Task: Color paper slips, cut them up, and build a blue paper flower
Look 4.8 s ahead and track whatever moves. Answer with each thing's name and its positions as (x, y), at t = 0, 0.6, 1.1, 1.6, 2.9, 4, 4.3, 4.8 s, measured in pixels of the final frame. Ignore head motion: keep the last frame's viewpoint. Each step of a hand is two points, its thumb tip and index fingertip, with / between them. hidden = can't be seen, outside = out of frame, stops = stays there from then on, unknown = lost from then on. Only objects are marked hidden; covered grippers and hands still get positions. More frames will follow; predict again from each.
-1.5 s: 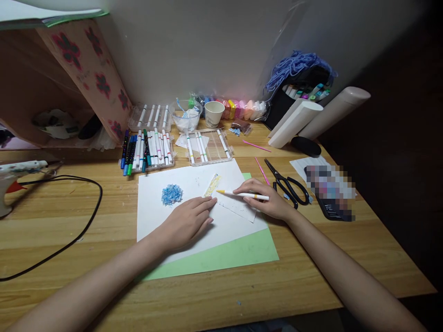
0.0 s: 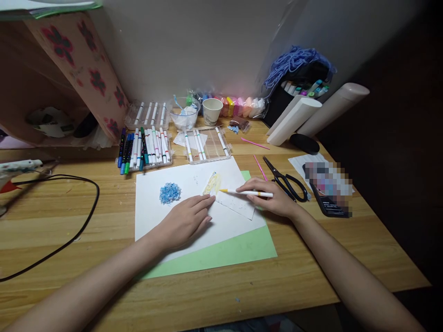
white marker with yellow tip: (246, 193) (257, 174) (297, 155) (271, 171) (240, 198) (235, 208) (228, 211) (231, 213)
small paper slip with yellow coloring: (230, 196) (225, 189) (261, 166) (255, 182) (226, 233) (220, 204) stops
large white paper sheet: (194, 208) (194, 208) (200, 208) (204, 212) (203, 146) stops
clump of blue paper bits: (170, 193) (170, 193) (170, 193) (176, 199) (182, 138) stops
left hand: (210, 220)/(215, 211) (204, 219)/(204, 218) (150, 205)/(145, 208) (155, 202)/(144, 214) (155, 133)/(151, 137) (196, 223)/(204, 214) (195, 206)/(200, 194) (194, 205)/(200, 195)
right hand: (249, 195)/(238, 190) (240, 189)/(245, 181) (273, 170)/(282, 168) (260, 180)/(265, 179) (246, 230)/(245, 222) (240, 206)/(223, 207) (232, 216)/(222, 213) (233, 217)/(225, 215)

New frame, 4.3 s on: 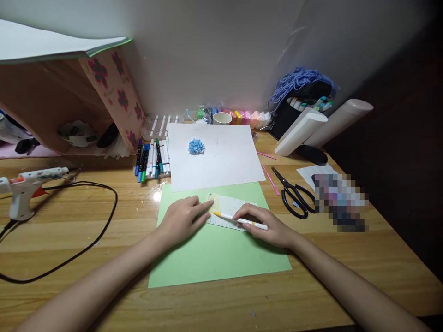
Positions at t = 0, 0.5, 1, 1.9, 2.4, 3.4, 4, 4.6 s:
white marker with yellow tip: (240, 219) (243, 222) (245, 220) (246, 221) (247, 223) (249, 224) (251, 221) (250, 215)
right hand: (245, 225)/(235, 222) (246, 226)/(238, 224) (248, 226)/(242, 224) (251, 226)/(245, 226) (251, 227)/(246, 227) (253, 226)/(248, 227) (253, 222)/(248, 222) (254, 218)/(247, 217)

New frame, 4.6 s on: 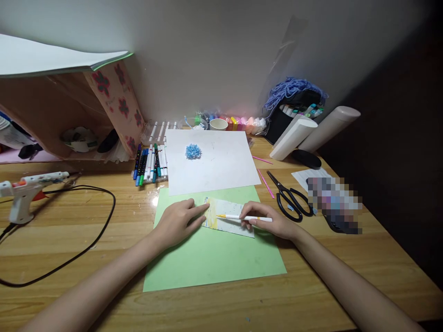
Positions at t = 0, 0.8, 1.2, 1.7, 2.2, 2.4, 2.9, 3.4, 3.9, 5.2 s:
left hand: (203, 217)/(209, 206) (202, 217)/(208, 205) (209, 233)/(216, 224) (209, 232)/(213, 216) (214, 221)/(214, 202) (214, 221)/(213, 202) (215, 223)/(214, 202) (216, 227)/(214, 201) stops
right hand: (248, 221)/(242, 220) (250, 211)/(243, 211) (251, 210)/(243, 211) (247, 208)/(240, 210) (242, 224)/(236, 218) (243, 221)/(237, 215) (245, 228)/(235, 223) (247, 228)/(238, 223) (244, 228)/(235, 223) (253, 216)/(245, 210)

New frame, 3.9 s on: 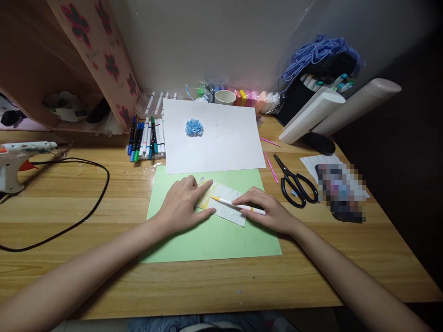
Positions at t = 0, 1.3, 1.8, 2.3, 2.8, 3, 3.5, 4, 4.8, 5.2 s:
white marker with yellow tip: (238, 205) (250, 194) (248, 197) (247, 199) (235, 205) (236, 207) (239, 207) (242, 204) stops
small paper slip with yellow coloring: (221, 202) (224, 201) (223, 201) (218, 191) stops
left hand: (214, 209)/(213, 181) (214, 210)/(213, 181) (215, 210)/(213, 181) (203, 189)/(205, 173) (203, 189)/(209, 182) (203, 189)/(209, 182) (203, 189)/(209, 182) (203, 190)/(209, 182) (207, 197)/(209, 182) (206, 197)/(210, 182)
right hand: (243, 210)/(233, 204) (253, 199)/(246, 193) (250, 202)/(243, 196) (250, 203)/(243, 198) (240, 211)/(230, 207) (240, 212)/(231, 209) (243, 211)/(234, 208) (246, 208)/(238, 205) stops

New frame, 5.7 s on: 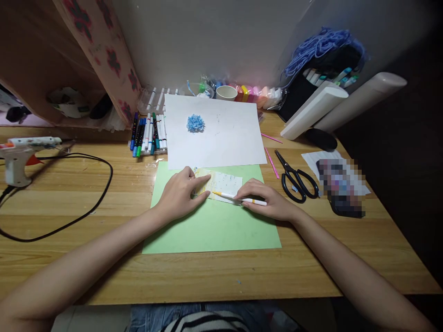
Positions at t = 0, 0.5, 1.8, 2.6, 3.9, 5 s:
white marker with yellow tip: (239, 198) (242, 185) (247, 190) (249, 192) (251, 191) (251, 188)
small paper slip with yellow coloring: (218, 185) (217, 186) (217, 186) (213, 193) (212, 192) (210, 188)
left hand: (208, 191)/(212, 177) (207, 191)/(212, 175) (207, 191)/(212, 176) (214, 214)/(221, 201) (216, 214)/(226, 202) (217, 212)/(227, 197)
right hand: (244, 202)/(235, 199) (245, 191)/(236, 187) (251, 194)/(242, 192) (252, 197)/(244, 192) (254, 195)/(247, 191) (253, 190)/(247, 187)

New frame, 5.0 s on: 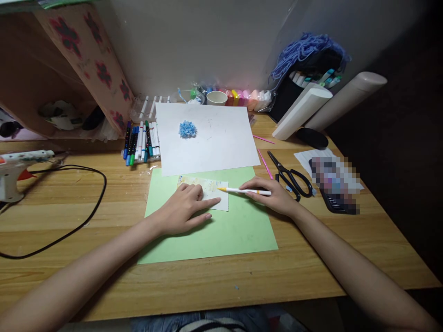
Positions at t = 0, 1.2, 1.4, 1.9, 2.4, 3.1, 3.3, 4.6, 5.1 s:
white marker with yellow tip: (244, 191) (251, 186) (250, 186) (245, 191) (248, 188) (250, 187) (249, 190) (245, 204) (246, 200)
small paper slip with yellow coloring: (204, 194) (203, 193) (202, 192) (197, 192) (197, 193) (197, 192) (193, 192) stops
left hand: (212, 217)/(221, 201) (211, 217)/(221, 201) (210, 215)/(219, 200) (213, 219)/(221, 197) (213, 219)/(221, 197) (212, 217)/(220, 197) (210, 211)/(217, 196) (206, 200)/(217, 186) (206, 200)/(215, 183)
right hand: (247, 193)/(240, 190) (251, 187)/(245, 185) (251, 188)/(245, 187) (247, 195)/(238, 191) (248, 190)/(241, 188) (250, 190)/(244, 188) (250, 192)/(243, 190) (247, 208)/(239, 205) (249, 203)/(239, 201)

